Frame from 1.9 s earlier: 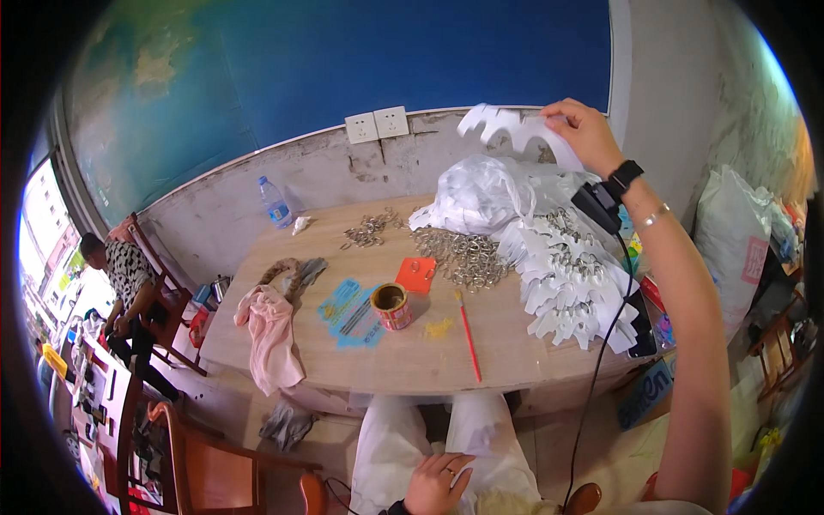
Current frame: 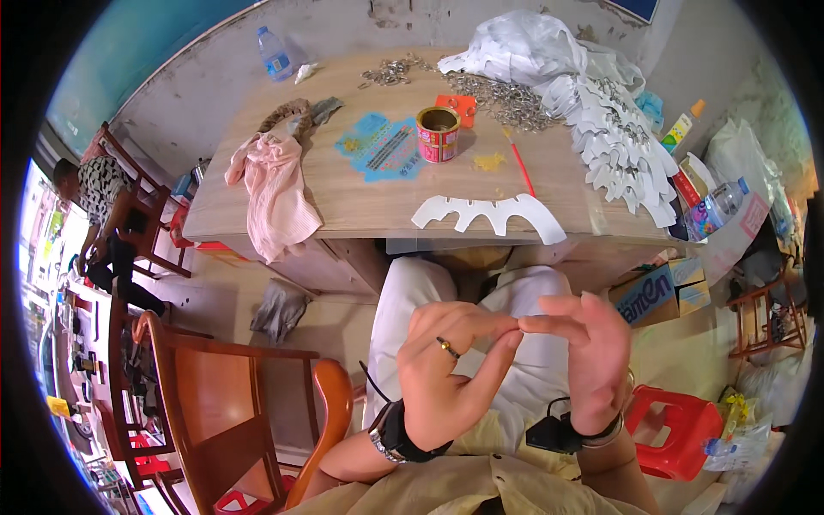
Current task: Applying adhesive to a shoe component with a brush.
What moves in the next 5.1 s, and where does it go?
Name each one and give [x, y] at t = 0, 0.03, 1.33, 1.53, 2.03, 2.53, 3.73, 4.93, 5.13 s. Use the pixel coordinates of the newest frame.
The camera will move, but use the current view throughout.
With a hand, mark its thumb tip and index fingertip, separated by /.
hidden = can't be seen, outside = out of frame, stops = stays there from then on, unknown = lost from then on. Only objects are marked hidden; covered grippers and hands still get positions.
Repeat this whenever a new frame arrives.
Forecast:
red-handled glue brush: [519, 160] [519, 160] [519, 160] [519, 160] [521, 165] [550, 74] [445, 91] outside outside
left hand: [507, 338]/[506, 327] [508, 337]/[508, 326] [481, 307]/[484, 303] [480, 298]/[478, 290] [520, 275]/[535, 230] [520, 283]/[542, 235] unknown
right hand: [603, 416]/[569, 290] [590, 427]/[567, 299] [515, 336]/[530, 266] [548, 231]/[548, 197] [516, 175]/[515, 169] [578, 88]/[569, 72] [431, 116]/[445, 110] outside outside

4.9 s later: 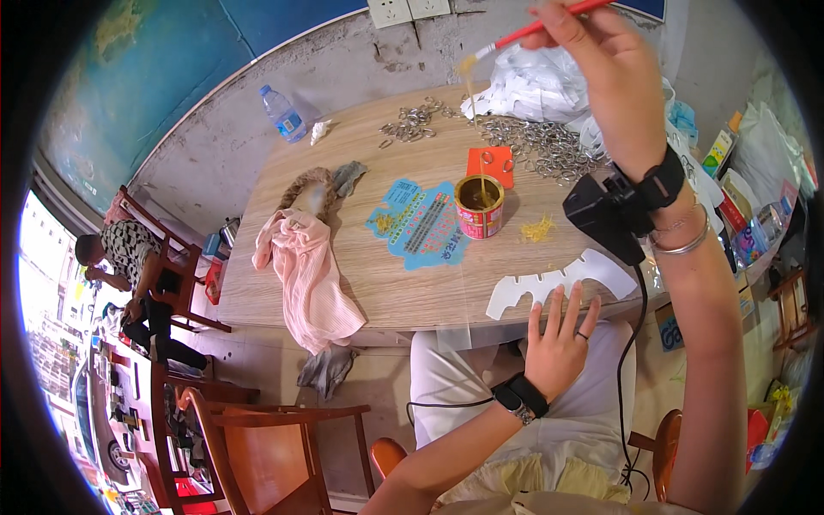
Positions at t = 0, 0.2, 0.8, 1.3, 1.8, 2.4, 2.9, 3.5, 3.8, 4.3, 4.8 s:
red-handled glue brush: [546, 23] [664, 13] [591, 160] [602, 221] [604, 270] [571, 282] [558, 283] [562, 277] [559, 277] [575, 256] [575, 267]
right hand: [545, 9]/[532, 16] outside [601, 146]/[585, 152] [613, 209]/[602, 214] [596, 285]/[591, 279] [567, 319]/[569, 301] [552, 331]/[556, 304] [558, 321]/[564, 299] [555, 320]/[560, 299] [593, 292]/[591, 279] [574, 298]/[577, 289]

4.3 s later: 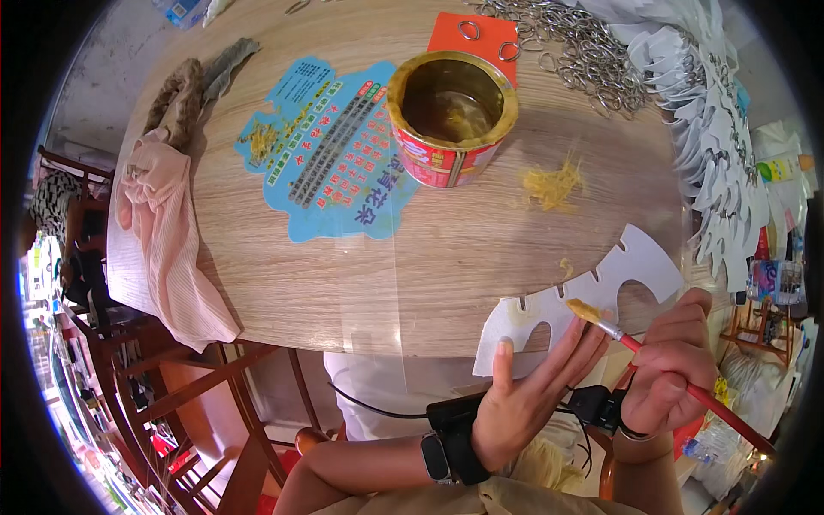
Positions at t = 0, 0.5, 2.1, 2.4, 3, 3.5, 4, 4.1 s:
red-handled glue brush: [668, 368] [649, 374] [666, 368] [648, 370] [720, 333] [688, 356] [697, 331] [693, 331]
left hand: [547, 374]/[594, 336] [549, 372]/[592, 328] [552, 381]/[589, 336] [552, 384]/[593, 338] [570, 407]/[594, 350] [469, 382]/[497, 356] [477, 378]/[490, 363] [476, 375]/[490, 363]
right hand: [644, 389]/[642, 346] [602, 363]/[610, 343] [616, 349]/[620, 329] [608, 354]/[611, 336] [726, 345]/[707, 308] [656, 345]/[650, 325] [665, 312]/[663, 305] [662, 315]/[658, 306]

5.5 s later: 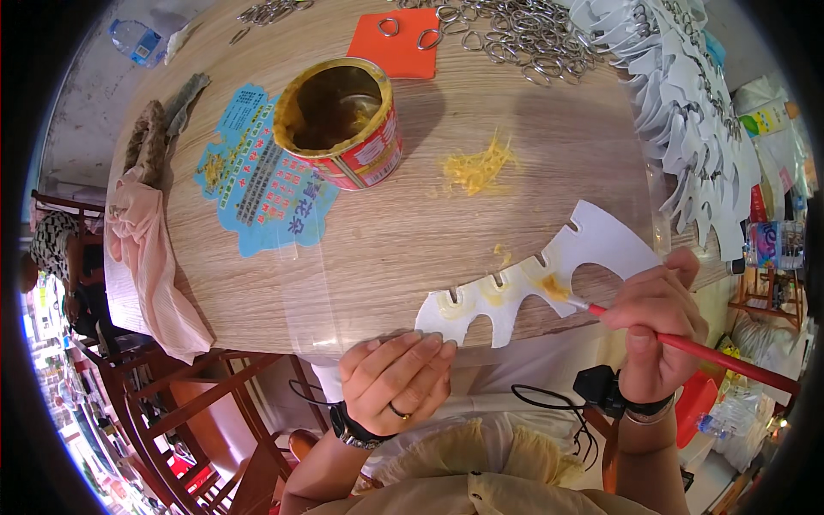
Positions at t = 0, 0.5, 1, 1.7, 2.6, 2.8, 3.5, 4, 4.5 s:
red-handled glue brush: [666, 339] [723, 281] [674, 264] [684, 269] [653, 291] [656, 300] [654, 301] [677, 303] [672, 279]
right hand: [618, 326]/[611, 317] [728, 294]/[712, 259] [646, 256]/[663, 249] [651, 260]/[667, 256] [630, 279]/[636, 265] [630, 286]/[637, 274] [621, 291]/[625, 278] [645, 283]/[644, 275] [637, 254]/[638, 245]

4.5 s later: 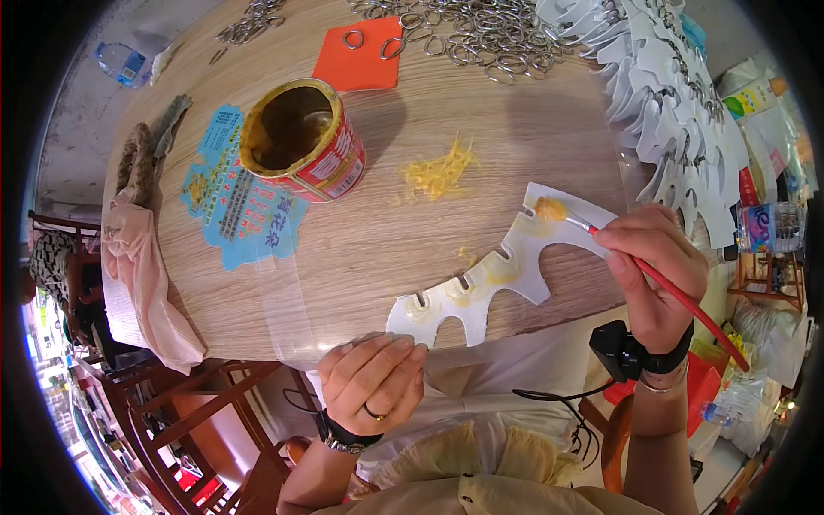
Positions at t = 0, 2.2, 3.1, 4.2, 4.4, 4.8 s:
red-handled glue brush: [650, 272] [692, 260] [643, 266] [652, 265] [653, 272] [656, 284]
left hand: [405, 368]/[415, 359] [531, 358]/[543, 310] stops
right hand: [612, 248]/[611, 238] [691, 275]/[674, 225] [608, 241]/[598, 232] [618, 245]/[604, 234] [620, 253]/[609, 242] [622, 269]/[610, 257]

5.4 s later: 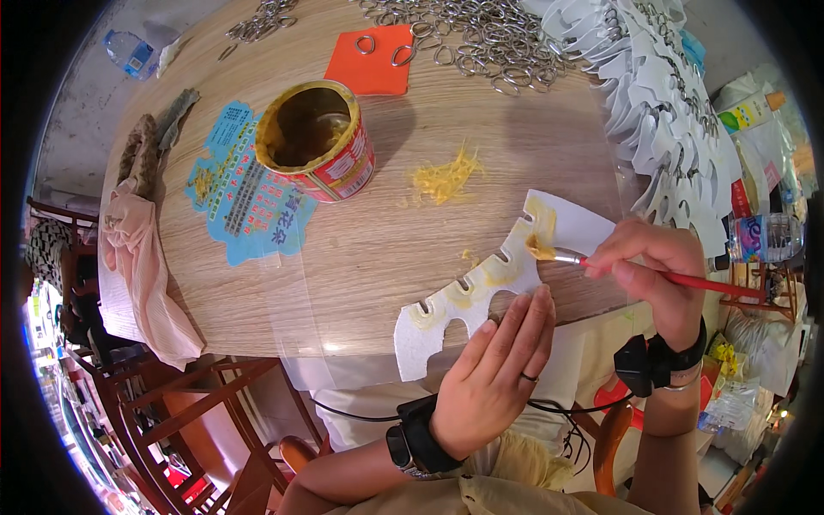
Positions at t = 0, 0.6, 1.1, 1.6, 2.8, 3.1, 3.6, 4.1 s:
red-handled glue brush: [648, 274] [631, 271] [645, 268] [650, 274] [679, 301] [619, 320] [600, 320] [628, 325]
right hand: [620, 272]/[604, 266] [594, 260]/[581, 248] [614, 259]/[600, 252] [621, 264]/[610, 255] [671, 314]/[655, 278] [587, 310]/[574, 299] [576, 302]/[562, 290] [601, 306]/[587, 297]

